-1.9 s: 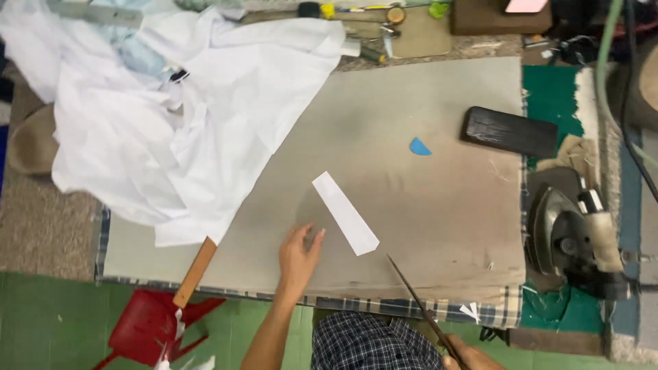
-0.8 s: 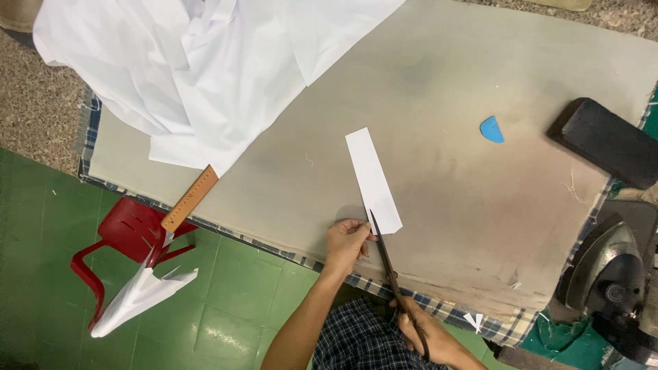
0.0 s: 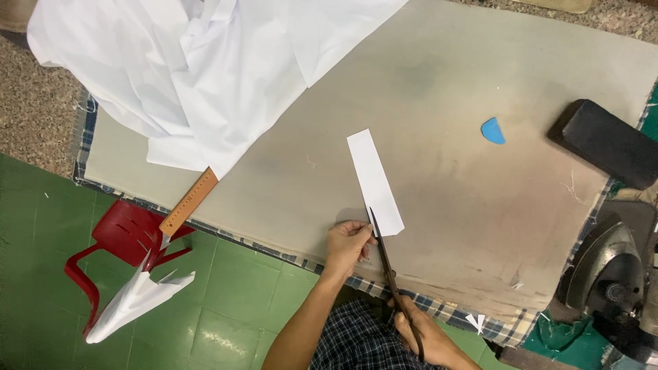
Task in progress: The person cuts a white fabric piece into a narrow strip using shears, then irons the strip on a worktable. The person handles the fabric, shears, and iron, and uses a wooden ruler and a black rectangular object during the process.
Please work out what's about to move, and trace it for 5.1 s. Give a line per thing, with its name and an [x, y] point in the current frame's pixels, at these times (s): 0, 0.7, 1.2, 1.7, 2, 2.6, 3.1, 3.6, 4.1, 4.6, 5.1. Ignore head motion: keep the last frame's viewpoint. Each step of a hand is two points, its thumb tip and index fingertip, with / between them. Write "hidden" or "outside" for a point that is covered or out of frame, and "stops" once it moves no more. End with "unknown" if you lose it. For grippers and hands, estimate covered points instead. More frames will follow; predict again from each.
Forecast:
large dark shears: [390, 275] [391, 276] [438, 325] [438, 321] [421, 314] [404, 302] [403, 299] [399, 276] [398, 273] [389, 256] [384, 240]
white fabric strip: [375, 183] [375, 183] [376, 187] [373, 190] [377, 204] [376, 205] [376, 204] [376, 206] stops
short white fabric trimming: hidden [371, 221] [332, 218] stops
left hand: [373, 226]/[373, 230] [372, 227]/[372, 230] [333, 240]/[321, 228] [387, 240]/[389, 239] [388, 253]/[391, 250] [388, 255]/[389, 252] [388, 254]/[390, 252] [386, 257]/[390, 255] [385, 257]/[389, 256] [385, 258]/[387, 259] [382, 260]/[384, 262]
right hand: [395, 312]/[384, 308] [393, 313]/[389, 311] [450, 357]/[441, 345] [452, 352]/[437, 343] [434, 352]/[426, 332] [406, 334]/[404, 318] [406, 333]/[400, 318] [404, 315]/[402, 308] [403, 312]/[401, 303] [393, 298]/[393, 279] [389, 281]/[392, 279]

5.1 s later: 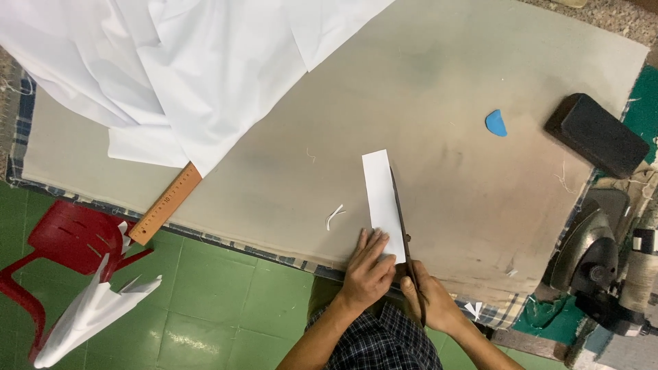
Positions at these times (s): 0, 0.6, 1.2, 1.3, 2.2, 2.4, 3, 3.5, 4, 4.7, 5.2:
large dark shears: [405, 239] [405, 239] [404, 229] [403, 226] [445, 88] [458, 40] outside stops
white fabric strip: [383, 206] [384, 206] [383, 206] [383, 207] [273, 224] [224, 241] [355, 139] [357, 72] [358, 69] [358, 69] [318, 74]
blue tailor's chalk: [496, 123] [496, 123] [496, 123] [496, 123] [496, 123] [496, 123] [496, 123] [496, 123] [487, 122] outside outside
large white cloth: [173, 62] [173, 62] [173, 62] [173, 62] [173, 62] [173, 62] [173, 62] [173, 62] [173, 62] [173, 62] outside
left hand: [390, 257]/[394, 259] [389, 258]/[394, 259] [392, 258]/[394, 258] [392, 258]/[394, 258] [245, 249]/[237, 243] [213, 253]/[210, 253] [343, 123]/[338, 122] [321, 98]/[303, 68] [396, 143]/[382, 104] [394, 130]/[377, 102] [285, 130]/[269, 103]
right hand: [400, 279]/[398, 275] [400, 281]/[399, 268] [401, 270]/[399, 266] [400, 267]/[397, 258] [423, 131]/[443, 129] [430, 88]/[449, 93] [505, 55]/[523, 20] [312, 275]/[312, 244] [488, 125]/[499, 121] outside [332, 90]/[339, 85]

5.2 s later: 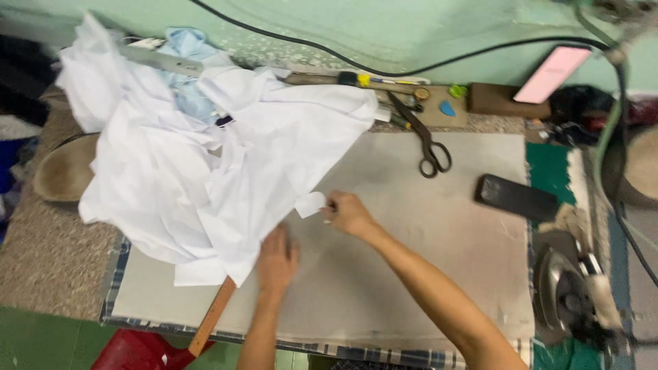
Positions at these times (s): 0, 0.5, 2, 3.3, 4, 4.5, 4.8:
white fabric strip: [311, 203] [301, 297] [403, 308] [403, 308] [383, 302] [373, 301] [372, 301]
steam iron: [571, 293] [571, 293] [480, 320] [476, 298] [503, 275] stops
large white cloth: [211, 164] [207, 164] [232, 195] stops
wooden ruler: [212, 317] [183, 308] [177, 326] stops
left hand: [296, 243]/[283, 228] [242, 275]/[229, 260] [258, 295]/[228, 281] [386, 336]/[384, 328] [347, 293]/[344, 288] [334, 290]/[339, 286] [391, 327]/[389, 309]
right hand: [322, 211]/[326, 207] [329, 299]/[335, 280] [477, 324]/[489, 302] [471, 304]/[482, 289] [432, 321]/[433, 316] [410, 309]/[407, 305] [414, 317]/[407, 311]

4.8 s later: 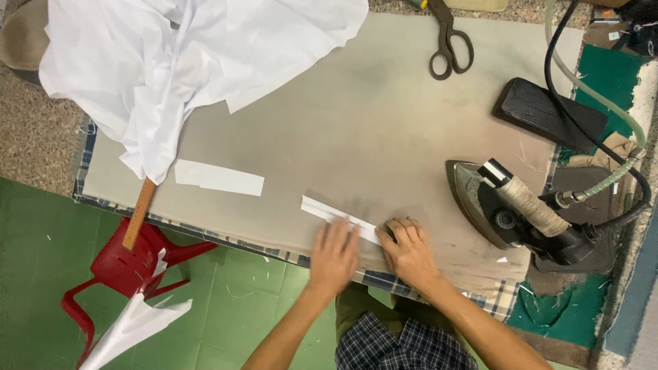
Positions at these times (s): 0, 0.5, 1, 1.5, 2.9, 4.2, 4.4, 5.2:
steam iron: [503, 211] [495, 208] [481, 227] [473, 249] [452, 257] [447, 256] stops
left hand: [356, 246]/[356, 227] [394, 265]/[380, 230] [395, 268]/[383, 232] [399, 271]/[386, 231] [401, 269]/[389, 227] [399, 269]/[384, 226] [393, 265]/[381, 223] [392, 262]/[385, 223]
right hand: [385, 241]/[378, 233] [493, 204]/[506, 182] [472, 228]/[488, 201] [464, 261]/[470, 226] [445, 272]/[457, 250] [435, 269]/[449, 249] [435, 270]/[449, 248] [437, 270]/[448, 244]

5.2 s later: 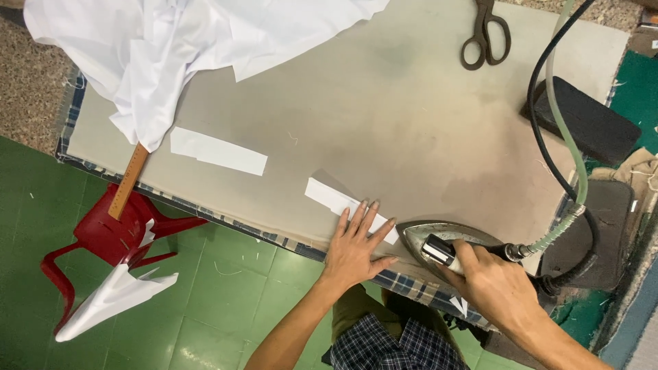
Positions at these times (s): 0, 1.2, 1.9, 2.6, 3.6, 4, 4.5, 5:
steam iron: [453, 255] [446, 249] [444, 250] [442, 248] [430, 239] stops
left hand: [399, 260]/[395, 218] [385, 248]/[378, 207] [368, 237]/[361, 197] [366, 235]/[361, 196] [241, 204]/[268, 190] [338, 222]/[324, 203] [339, 224]/[323, 190] [353, 229]/[337, 192]
right hand: [445, 272]/[460, 246] [433, 263]/[452, 244] [479, 314]/[476, 274] [428, 265]/[437, 230] [414, 251]/[433, 225] [410, 250]/[435, 233] [409, 250]/[436, 240] [409, 250]/[437, 239]

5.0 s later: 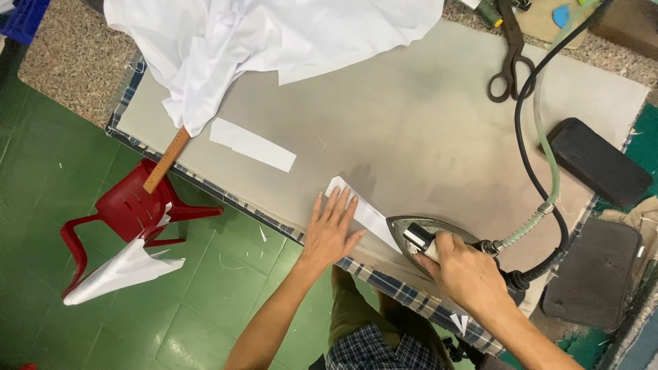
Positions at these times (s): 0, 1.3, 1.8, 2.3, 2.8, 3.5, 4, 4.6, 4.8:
white fabric strip: [365, 214] [364, 211] [360, 208] [357, 209] [352, 207] [350, 203] [345, 201] [343, 205] [351, 204]
steam iron: [436, 250] [434, 246] [428, 241] [420, 234] [416, 231] [409, 226] [399, 219] [377, 199] [382, 200]
left hand: [366, 231]/[356, 195] [359, 224]/[360, 189] [356, 218]/[359, 187] [356, 219]/[357, 187] [353, 217]/[356, 186] [344, 207]/[344, 175] [342, 203]/[342, 173] [340, 200]/[334, 168] [321, 179]/[314, 146]
right hand: [418, 257]/[445, 251] [417, 260]/[438, 236] [415, 254]/[436, 233] [407, 245]/[428, 230] [402, 241]/[422, 221] [393, 236]/[412, 213] [382, 228]/[405, 210] [355, 203]/[379, 198] [353, 201]/[372, 198]

